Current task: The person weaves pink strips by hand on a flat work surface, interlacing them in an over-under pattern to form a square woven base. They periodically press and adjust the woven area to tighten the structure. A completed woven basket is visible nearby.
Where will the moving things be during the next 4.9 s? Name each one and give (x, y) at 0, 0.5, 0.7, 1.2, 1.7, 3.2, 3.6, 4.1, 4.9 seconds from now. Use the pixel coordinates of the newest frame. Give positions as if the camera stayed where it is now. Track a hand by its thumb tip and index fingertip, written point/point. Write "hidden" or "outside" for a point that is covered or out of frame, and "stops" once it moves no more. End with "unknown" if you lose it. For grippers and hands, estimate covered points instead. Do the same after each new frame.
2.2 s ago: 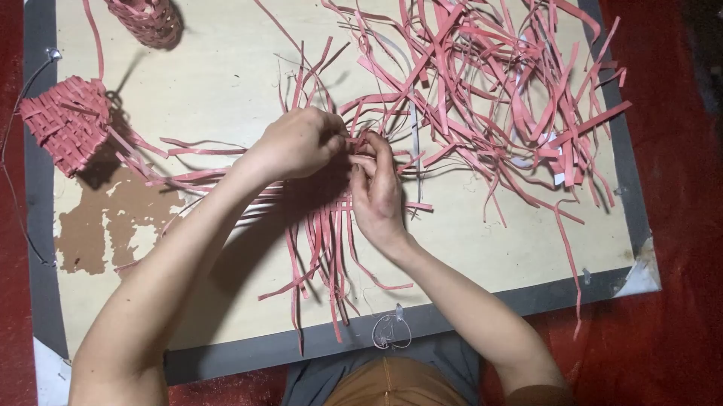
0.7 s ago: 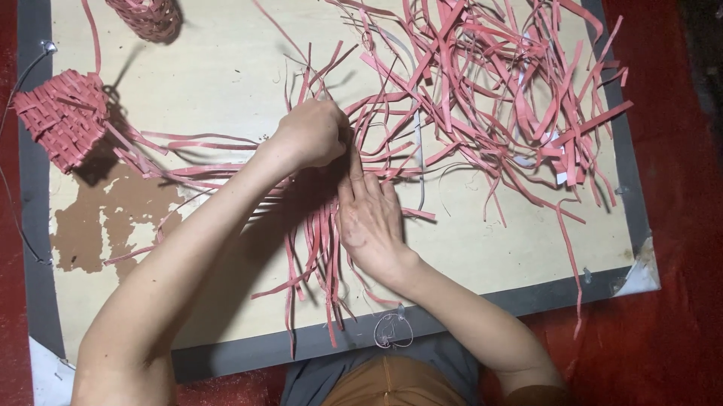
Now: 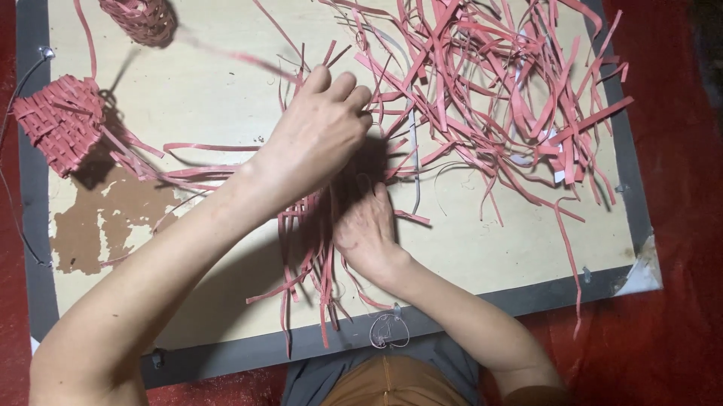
left hand: (355, 124)/(347, 131) (339, 116)/(348, 119) (325, 134)/(348, 131) (294, 151)/(289, 145) (323, 136)/(316, 128) (346, 111)/(349, 100) (338, 146)/(348, 130) (327, 154)/(341, 148) (326, 131)/(311, 107)
right hand: (356, 196)/(358, 203) (338, 207)/(328, 170) (339, 193)/(332, 172) (339, 213)/(326, 166) (336, 213)/(328, 174) (334, 211)/(328, 185) (334, 215)/(334, 203) (338, 215)/(329, 185) (337, 213)/(329, 164)

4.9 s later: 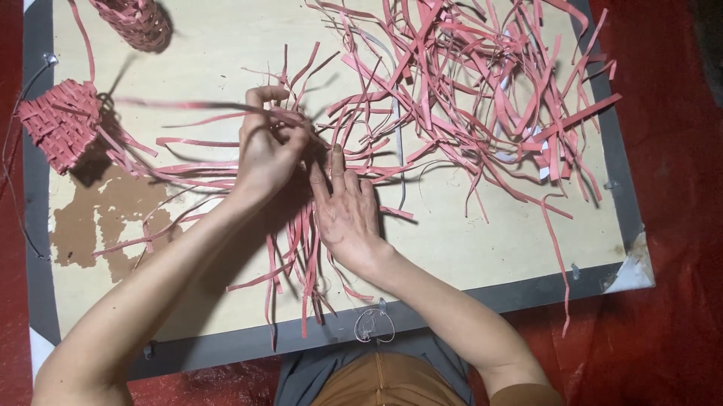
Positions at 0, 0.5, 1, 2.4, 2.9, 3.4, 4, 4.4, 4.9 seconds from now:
left hand: (310, 129)/(296, 106) (311, 168)/(319, 157) (329, 117)/(333, 112) (306, 144)/(304, 142) (305, 143)/(303, 143) (304, 145)/(304, 144) (305, 143)/(304, 143) (305, 144)/(304, 142) (289, 138)/(305, 142)
right hand: (324, 210)/(315, 162) (325, 207)/(325, 159) (325, 213)/(322, 177) (323, 202)/(312, 159) (323, 205)/(314, 168) (322, 203)/(314, 167) (321, 203)/(313, 169) (321, 201)/(314, 163) (321, 205)/(315, 151)

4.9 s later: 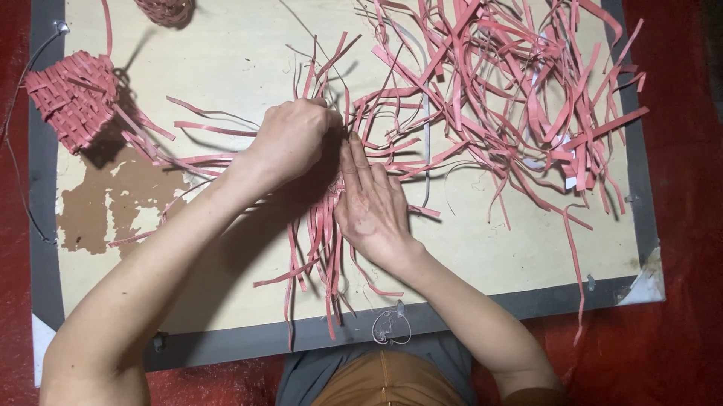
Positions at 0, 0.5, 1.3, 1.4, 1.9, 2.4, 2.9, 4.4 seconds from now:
left hand: (317, 130)/(332, 135) (303, 133)/(327, 123) (287, 130)/(289, 120) (288, 130)/(291, 119) (321, 105)/(317, 91) (302, 151)/(311, 126) (315, 135)/(319, 118) (341, 103)/(323, 114)
right hand: (347, 202)/(344, 145) (346, 204)/(343, 149) (347, 201)/(337, 141) (347, 201)/(339, 140) (342, 199)/(346, 172) (348, 196)/(340, 139) (348, 196)/(341, 141) (345, 190)/(345, 154)

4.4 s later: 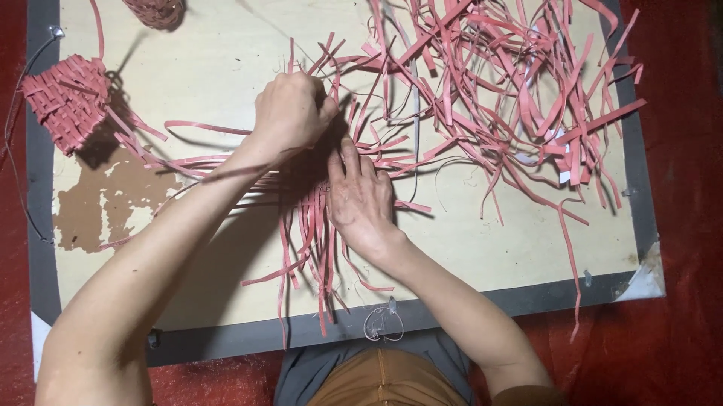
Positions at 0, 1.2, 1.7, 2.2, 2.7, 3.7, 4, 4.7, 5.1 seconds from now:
left hand: (329, 100)/(312, 112) (334, 95)/(319, 93) (316, 98)/(322, 75) (324, 96)/(305, 83) (299, 150)/(307, 116) (326, 133)/(325, 128) (302, 149)/(346, 127) (299, 132)/(298, 128) (295, 135)/(300, 142)
right hand: (335, 188)/(334, 151) (334, 189)/(337, 162) (338, 190)/(339, 186) (336, 186)/(331, 138) (338, 190)/(329, 137) (338, 190)/(333, 153) (339, 198)/(334, 168) (341, 187)/(331, 134) (339, 189)/(324, 133)

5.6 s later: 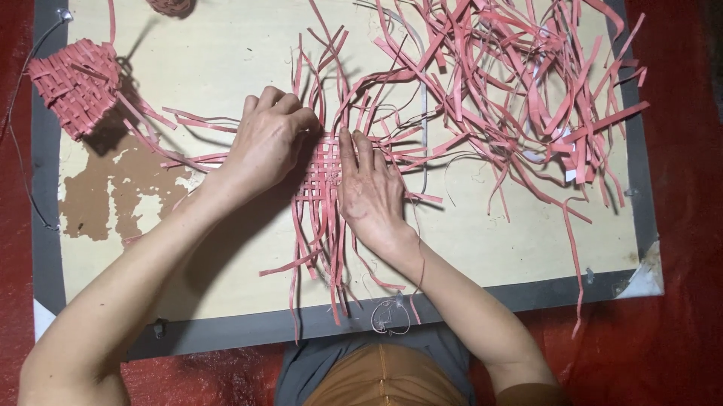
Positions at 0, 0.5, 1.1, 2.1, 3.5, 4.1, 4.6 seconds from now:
left hand: (302, 134)/(311, 136) (264, 130)/(277, 113) (266, 119)/(260, 126) (312, 120)/(309, 124) (292, 107)/(287, 107) (296, 103)/(291, 107) (303, 139)/(312, 128)
right hand: (350, 182)/(344, 127) (354, 183)/(344, 135) (324, 156)/(311, 120) (328, 148)/(327, 116) (306, 122)/(309, 126) (312, 123)/(316, 121) (311, 126)/(312, 118)

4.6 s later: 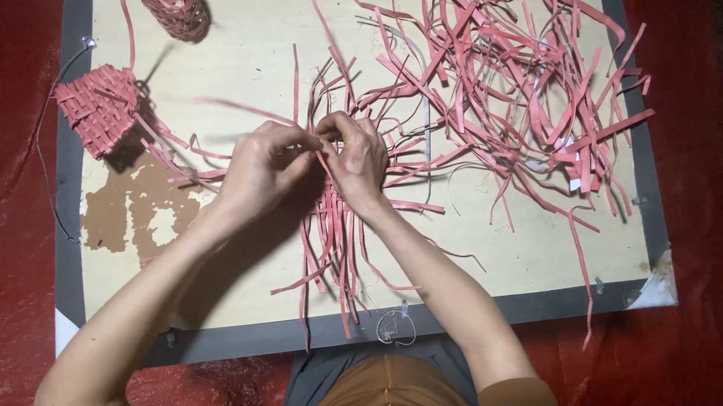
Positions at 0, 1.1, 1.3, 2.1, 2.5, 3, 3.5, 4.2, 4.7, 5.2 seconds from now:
single pink strip: hidden hidden hidden hidden hidden hidden hidden (385, 169) (404, 205) (648, 160)
left hand: (310, 154)/(318, 143) (282, 145)/(286, 149) (278, 153)/(286, 154) (309, 175)/(316, 143) (323, 177)/(320, 147) (323, 179)/(322, 145) (325, 175)/(322, 146) (326, 179)/(323, 148) (328, 180)/(324, 149) (302, 166)/(312, 130)
right hand: (317, 141)/(318, 133) (316, 154)/(310, 144) (317, 155)/(312, 147) (365, 163)/(347, 142) (362, 168)/(363, 142) (361, 163)/(362, 144) (362, 160)/(358, 151) (399, 176)/(399, 166) (427, 237)/(435, 232) (630, 211)/(626, 197)

